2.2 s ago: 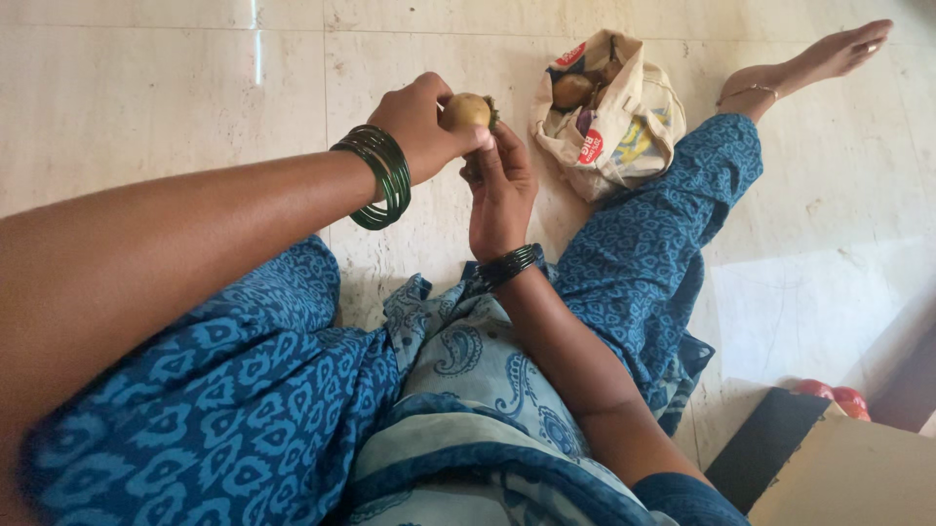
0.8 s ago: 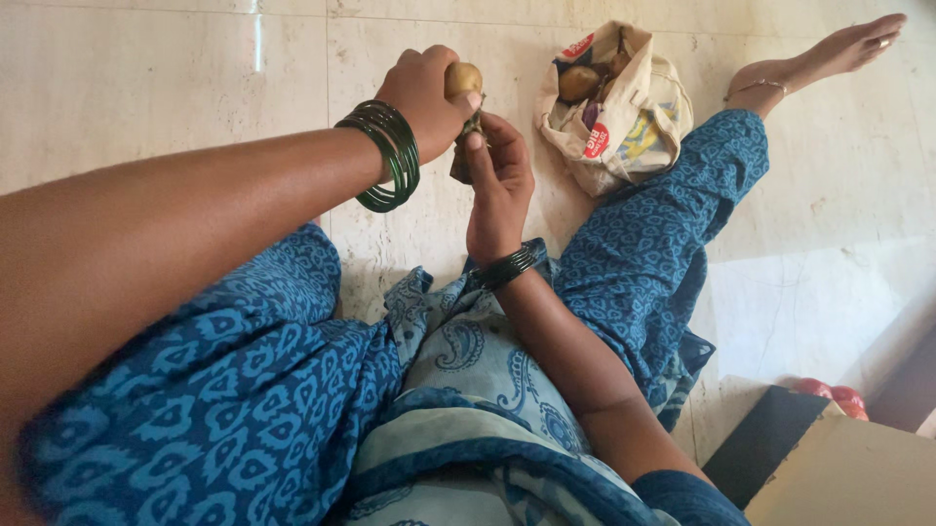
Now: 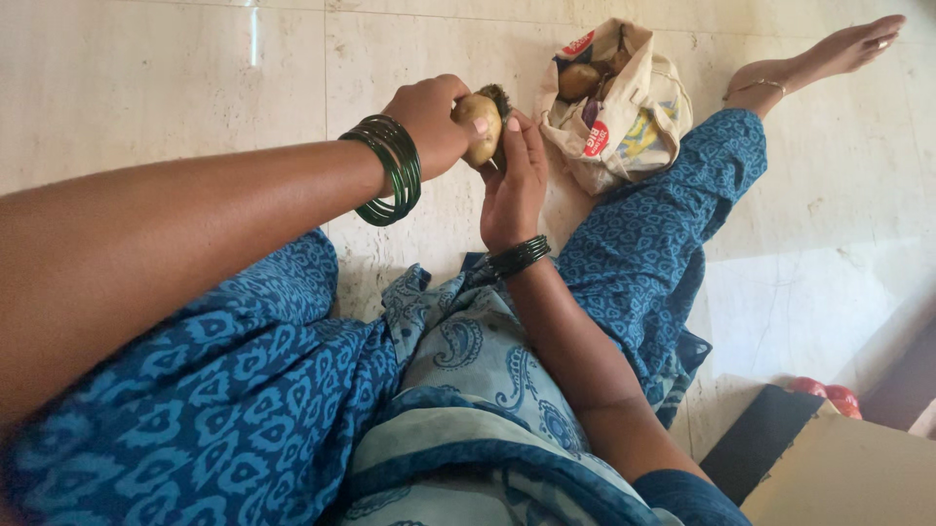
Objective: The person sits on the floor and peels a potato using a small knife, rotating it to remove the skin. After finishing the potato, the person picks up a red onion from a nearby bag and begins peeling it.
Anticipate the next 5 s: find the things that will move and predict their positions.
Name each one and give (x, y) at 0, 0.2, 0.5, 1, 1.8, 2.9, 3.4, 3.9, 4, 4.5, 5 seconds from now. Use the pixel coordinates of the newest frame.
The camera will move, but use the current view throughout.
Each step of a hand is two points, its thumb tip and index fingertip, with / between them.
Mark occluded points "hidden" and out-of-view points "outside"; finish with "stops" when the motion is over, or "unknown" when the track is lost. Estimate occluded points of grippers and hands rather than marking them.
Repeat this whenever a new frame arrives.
yellow-brown potato: (478, 126) (472, 105) (469, 98) (451, 96) (474, 127) (464, 112) (461, 99) (475, 109) (471, 103) (478, 115) (473, 125)
small folded dark green checked cloth: (497, 124) (473, 157) (481, 147) (466, 147) (489, 148) (478, 154) (468, 155) (479, 160) (479, 154) (482, 165) (481, 164)
left hand: (478, 124)/(463, 101) (474, 106)/(459, 80) (486, 114)/(450, 82) (472, 109)/(444, 90) (480, 134)/(461, 92) (481, 134)/(450, 99) (478, 120)/(455, 88) (487, 115)/(463, 80) (487, 113)/(460, 82) (487, 132)/(463, 92) (491, 145)/(460, 112)
right hand: (515, 127)/(502, 112) (494, 135)/(478, 123) (495, 136)/(492, 122) (474, 144)/(477, 114) (503, 138)/(494, 118) (490, 136)/(488, 120) (483, 147)/(489, 122) (499, 145)/(489, 127) stops

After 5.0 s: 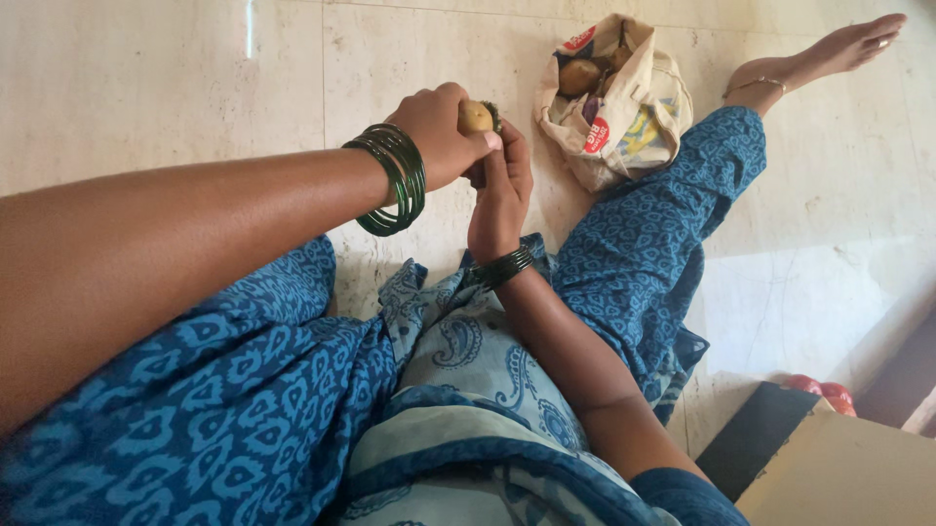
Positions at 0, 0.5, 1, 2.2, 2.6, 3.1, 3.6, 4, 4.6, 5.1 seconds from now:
yellow-brown potato: (474, 118) (468, 119) (463, 103) (465, 97) (472, 97) (473, 107) (467, 112) (465, 101) (460, 89) (479, 113)
small folded dark green checked cloth: (481, 158) (482, 149) (474, 151) (468, 159) (462, 169) (469, 167) (476, 155) (469, 159) (459, 159) (481, 162)
left hand: (492, 139)/(460, 105) (477, 134)/(453, 109) (470, 125)/(453, 81) (483, 123)/(458, 77) (487, 121)/(467, 75) (482, 124)/(465, 87) (478, 122)/(455, 90) (483, 118)/(455, 76) (473, 105)/(450, 68) (486, 120)/(473, 76)
right hand: (495, 139)/(490, 119) (492, 137)/(489, 118) (489, 144)/(488, 123) (483, 147)/(485, 126) (479, 144)/(477, 125) (489, 137)/(484, 122) (493, 144)/(490, 125) (485, 149)/(486, 128) (476, 150)/(480, 128) (498, 141)/(491, 124)

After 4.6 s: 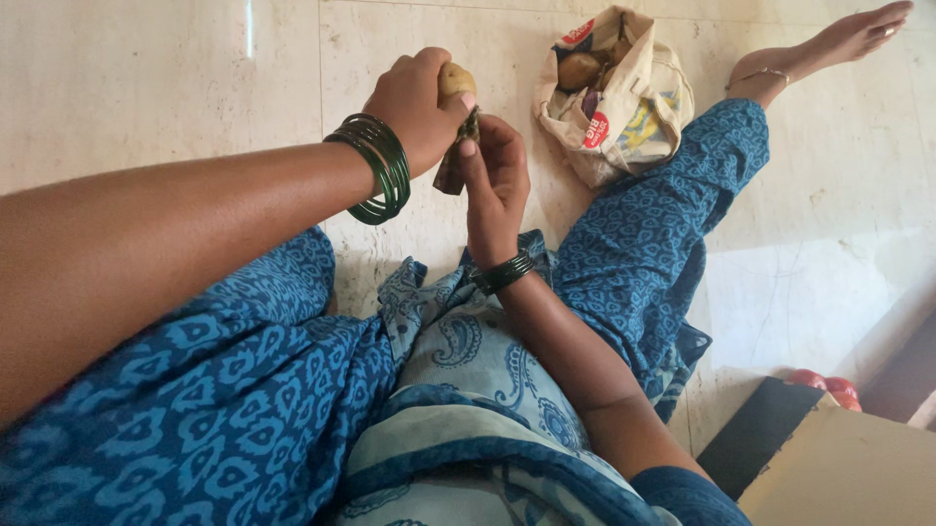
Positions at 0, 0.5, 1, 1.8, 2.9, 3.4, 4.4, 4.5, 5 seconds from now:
yellow-brown potato: (456, 83) (476, 108) (472, 111) (469, 84) (466, 116) (468, 97) (478, 127) (475, 124) (484, 123)
small folded dark green checked cloth: (456, 155) (478, 158) (483, 156) (464, 157) (486, 156) (466, 160) (486, 158) stops
left hand: (470, 99)/(447, 63) (483, 115)/(470, 70) (487, 133)/(462, 86) (481, 103)/(463, 60) (489, 139)/(453, 104) (488, 116)/(456, 75) (490, 130)/(471, 91) (486, 121)/(464, 79) (502, 148)/(472, 103)
right hand: (473, 146)/(478, 123) (496, 136)/(488, 119) (499, 133)/(494, 114) (479, 145)/(481, 125) (502, 136)/(497, 119) (493, 142)/(496, 121) (506, 143)/(505, 120) stops

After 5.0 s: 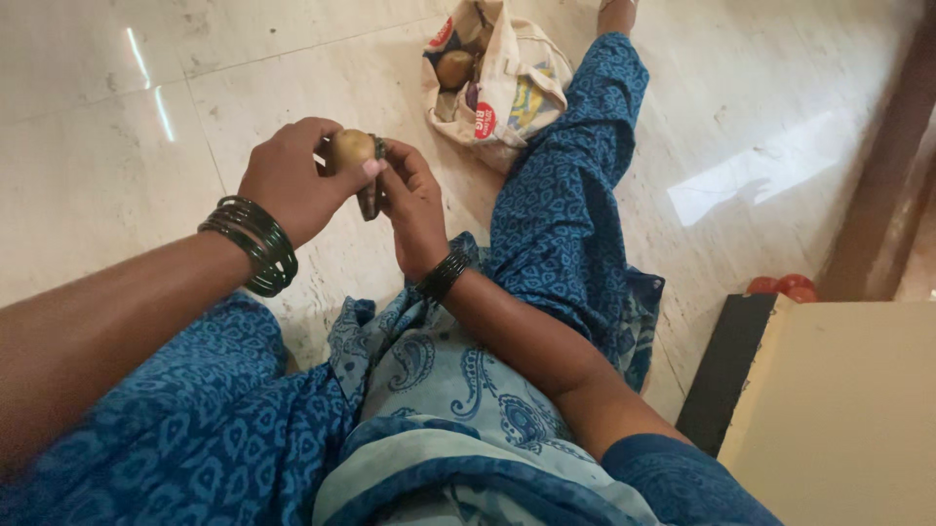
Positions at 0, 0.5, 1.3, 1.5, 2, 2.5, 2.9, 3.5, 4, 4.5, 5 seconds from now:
yellow-brown potato: (351, 152) (360, 148) (363, 138) (353, 123) (345, 140) (341, 122) (344, 118) (378, 70) (401, 82) (376, 88) (388, 74)
small folded dark green checked cloth: (370, 184) (382, 181) (377, 178) (364, 181) (379, 164) (374, 155) (376, 155) (408, 121) (428, 135) (412, 105) (402, 148)
left hand: (374, 170)/(336, 137) (377, 169)/(347, 124) (371, 154)/(355, 106) (364, 138)/(346, 90) (358, 139)/(340, 101) (360, 129)/(333, 87) (373, 138)/(334, 100) (406, 89)/(376, 24) (425, 106)/(398, 17) (410, 120)/(364, 25) (406, 108)/(378, 19)
right hand: (380, 159)/(372, 145) (393, 159)/(388, 141) (387, 162)/(389, 141) (379, 171)/(382, 147) (388, 148)/(378, 129) (382, 139)/(375, 117) (375, 146)/(373, 117) (428, 116)/(428, 73) (452, 103)/(422, 69) (426, 114)/(424, 74) (419, 117)/(409, 81)

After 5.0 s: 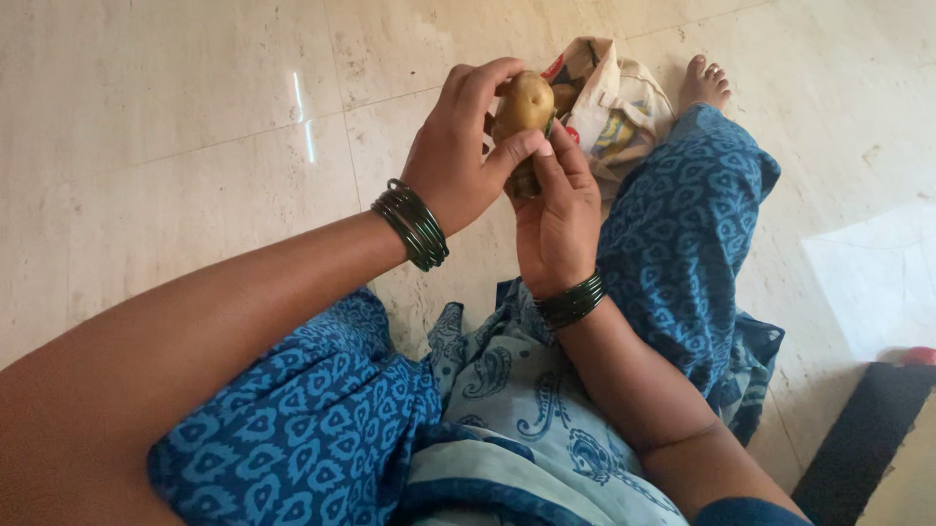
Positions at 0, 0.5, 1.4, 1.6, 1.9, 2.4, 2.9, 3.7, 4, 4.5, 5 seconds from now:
yellow-brown potato: (524, 111) (540, 125) (511, 112) (505, 115) (528, 138) (514, 135) (494, 106) (492, 106) (529, 140) (497, 117) (533, 141)
small folded dark green checked cloth: (526, 177) (550, 169) (532, 158) (533, 160) (541, 191) (552, 138) (507, 172) (509, 171) (536, 194) (528, 163) (532, 198)
left hand: (537, 140)/(521, 64) (538, 145)/(534, 76) (509, 108)/(506, 67) (525, 131)/(502, 78) (546, 164)/(528, 97) (536, 154)/(508, 99) (522, 134)/(489, 66) (520, 130)/(484, 66) (548, 172)/(527, 98) (521, 139)/(498, 69) (547, 173)/(540, 97)
right hand: (546, 148)/(539, 116) (570, 142)/(561, 108) (553, 147)/(546, 122) (548, 150)/(547, 128) (559, 151)/(554, 122) (564, 148)/(571, 107) (529, 159)/(524, 121) (525, 161)/(519, 125) (550, 157)/(544, 123) (547, 157)/(542, 123) (538, 164)/(526, 129)

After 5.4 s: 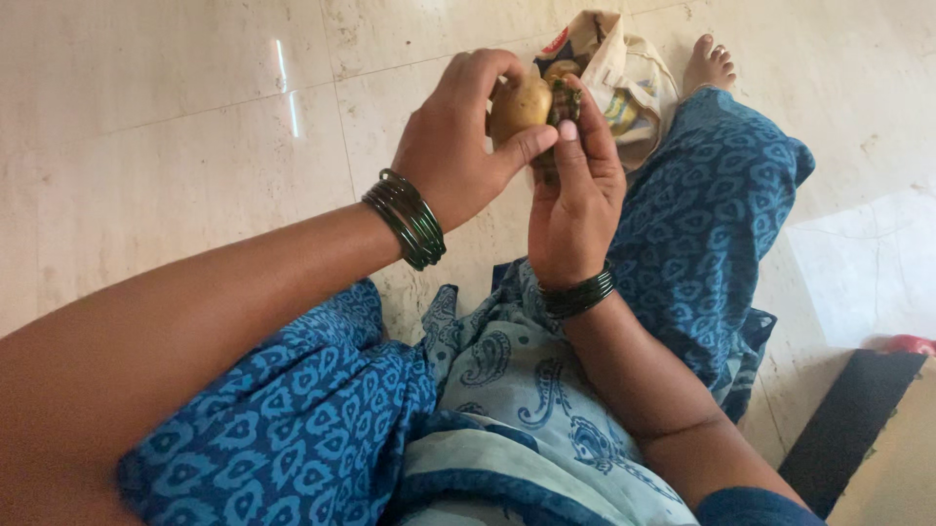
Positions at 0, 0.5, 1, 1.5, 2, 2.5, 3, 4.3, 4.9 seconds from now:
yellow-brown potato: (521, 111) (500, 101) (526, 208) (499, 215) (496, 208) (480, 202) (472, 207) (473, 236) (479, 249)
small folded dark green checked cloth: (557, 120) (510, 171) (505, 196) (501, 216) (498, 233) (485, 235) (477, 232) (470, 259) (478, 260)
left hand: (547, 134)/(518, 69) (521, 136)/(504, 69) (511, 242)/(544, 195) (481, 235)/(513, 189) (464, 214)/(507, 196) (457, 216)/(482, 186) (447, 214)/(472, 187) (457, 250)/(476, 212) (459, 261)/(493, 231)
right hand: (569, 131)/(574, 84) (528, 150)/(509, 122) (540, 167)/(526, 145) (517, 181)/(490, 182) (516, 182)/(486, 194) (503, 205)/(471, 203) (491, 211)/(468, 197) (477, 241)/(465, 218) (490, 238)/(476, 223)

